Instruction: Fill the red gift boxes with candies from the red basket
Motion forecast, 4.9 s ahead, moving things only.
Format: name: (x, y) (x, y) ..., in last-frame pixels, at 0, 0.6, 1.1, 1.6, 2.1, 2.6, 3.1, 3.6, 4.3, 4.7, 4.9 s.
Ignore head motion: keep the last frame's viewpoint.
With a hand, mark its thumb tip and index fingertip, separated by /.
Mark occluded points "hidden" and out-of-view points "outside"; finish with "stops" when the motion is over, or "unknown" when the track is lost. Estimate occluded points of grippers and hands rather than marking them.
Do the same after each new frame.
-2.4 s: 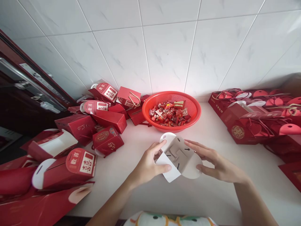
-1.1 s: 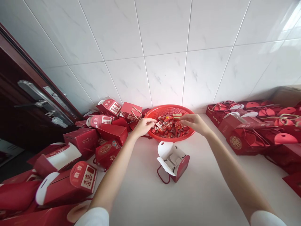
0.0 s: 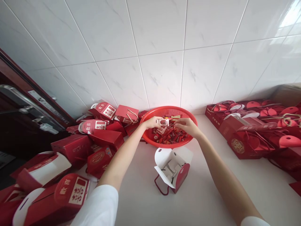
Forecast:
handful of red wrapped candies: hidden hidden hidden (165, 112) (180, 115) (192, 111) (191, 113) (189, 113) stops
left hand: (163, 130)/(165, 124) (161, 127)/(162, 116) (153, 134)/(160, 123) (167, 114)/(167, 112) (181, 121)/(186, 118) (187, 132)/(187, 128) (167, 139)/(170, 132) (167, 136)/(166, 135) (168, 127)/(174, 121) (169, 128)/(169, 127) (170, 130)/(171, 124)
right hand: (174, 125)/(173, 125) (175, 124)/(174, 126) (175, 125)/(174, 126) (176, 117)/(173, 121) (183, 111)/(178, 113) (188, 114)/(193, 111) (187, 114)/(189, 112) (184, 115)/(187, 115) stops

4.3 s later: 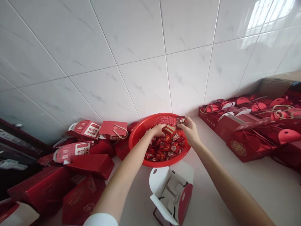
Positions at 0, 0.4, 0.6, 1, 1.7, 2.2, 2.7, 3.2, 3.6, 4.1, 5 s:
left hand: (163, 137)/(168, 129) (164, 138)/(164, 136) (166, 140)/(166, 133) (164, 138)/(162, 136) (164, 127)/(163, 121) (170, 115)/(171, 120) (171, 144)/(172, 142) (163, 141)/(169, 137) (164, 140)/(166, 141) (175, 152)/(177, 151) (171, 123)/(172, 126)

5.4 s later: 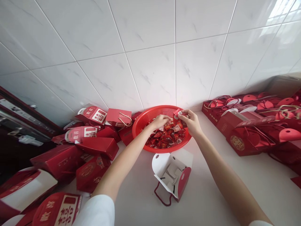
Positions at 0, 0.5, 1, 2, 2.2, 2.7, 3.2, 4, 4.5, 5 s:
red gift box with cord handles: (172, 175) (172, 175) (172, 175) (172, 180) (172, 181) (179, 186) (174, 175) (176, 177) (180, 179) (179, 181)
handful of red wrapped candies: (180, 114) (181, 115) (183, 134) (168, 204) (168, 204) (168, 204) (168, 204) (168, 204) hidden hidden
left hand: (168, 121)/(172, 122) (170, 130)/(168, 130) (167, 152)/(170, 147) (156, 181)/(162, 165) (155, 181)/(161, 169) (162, 188)/(169, 176) (159, 176)/(166, 162) (165, 197)/(164, 171) (167, 177)/(172, 155) (178, 182)/(173, 175)
right hand: (177, 115)/(180, 114) (177, 114)/(179, 114) (177, 129)/(177, 123) (166, 161)/(162, 165) (162, 175)/(158, 175) (189, 152)/(182, 148) (188, 174)/(183, 161) (195, 190)/(178, 159) (189, 199)/(175, 174) (185, 179)/(185, 168)

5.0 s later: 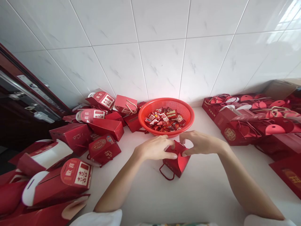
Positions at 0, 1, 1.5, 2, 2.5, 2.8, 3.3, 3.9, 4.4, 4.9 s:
red gift box with cord handles: (177, 159) (185, 159) (186, 162) (192, 158) (200, 161) (215, 159) (263, 151) (262, 155) (261, 152) (261, 152)
left hand: (177, 156)/(173, 153) (180, 159)/(182, 148) (188, 157)/(187, 141) (189, 142)/(193, 129) (199, 158)/(204, 136) (199, 153)/(203, 144) (191, 144)/(194, 142) (190, 148)/(194, 145) (191, 152)/(195, 148) (172, 145)/(176, 140)
right hand: (182, 155)/(183, 148) (187, 152)/(184, 146) (195, 146)/(189, 140) (186, 139)/(188, 140) (199, 142)/(193, 141) (223, 140)/(218, 139) (269, 131)/(269, 131) (247, 149)/(245, 145) (227, 147)/(227, 135) unknown

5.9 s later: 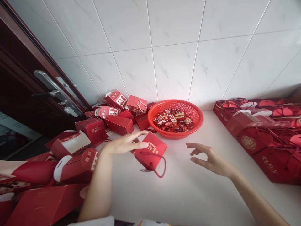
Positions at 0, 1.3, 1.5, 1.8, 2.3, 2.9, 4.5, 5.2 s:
red gift box with cord handles: (150, 151) (167, 157) (167, 157) (167, 157) (166, 158) (166, 163) (173, 156) (173, 156)
left hand: (147, 144)/(147, 134) (163, 138)/(165, 137) (161, 138)/(160, 136) (160, 139)/(161, 141) (164, 140)/(163, 143) (151, 170)/(161, 142) unknown
right hand: (190, 157)/(185, 146) (172, 163)/(167, 154) (174, 160)/(167, 153) (174, 175)/(175, 174) (170, 162)/(169, 150) (173, 166)/(177, 152) (188, 108)/(186, 108) (188, 107)/(187, 108)

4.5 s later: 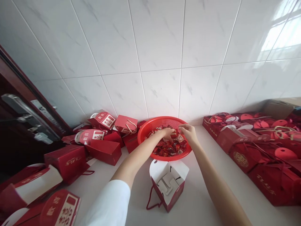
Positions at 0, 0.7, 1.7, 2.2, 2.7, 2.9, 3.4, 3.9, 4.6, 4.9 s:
small bunch of red wrapped candies: hidden hidden (162, 127) (173, 125) (181, 125) (182, 125) (182, 124) stops
right hand: (179, 127)/(178, 127) (179, 126)/(178, 126) (177, 127)/(177, 127) (171, 129)/(172, 128) (178, 124)/(180, 126) (178, 124)/(179, 126) (178, 122)/(179, 125) (176, 123)/(177, 124) (179, 122)/(180, 123) (179, 122)/(179, 123)

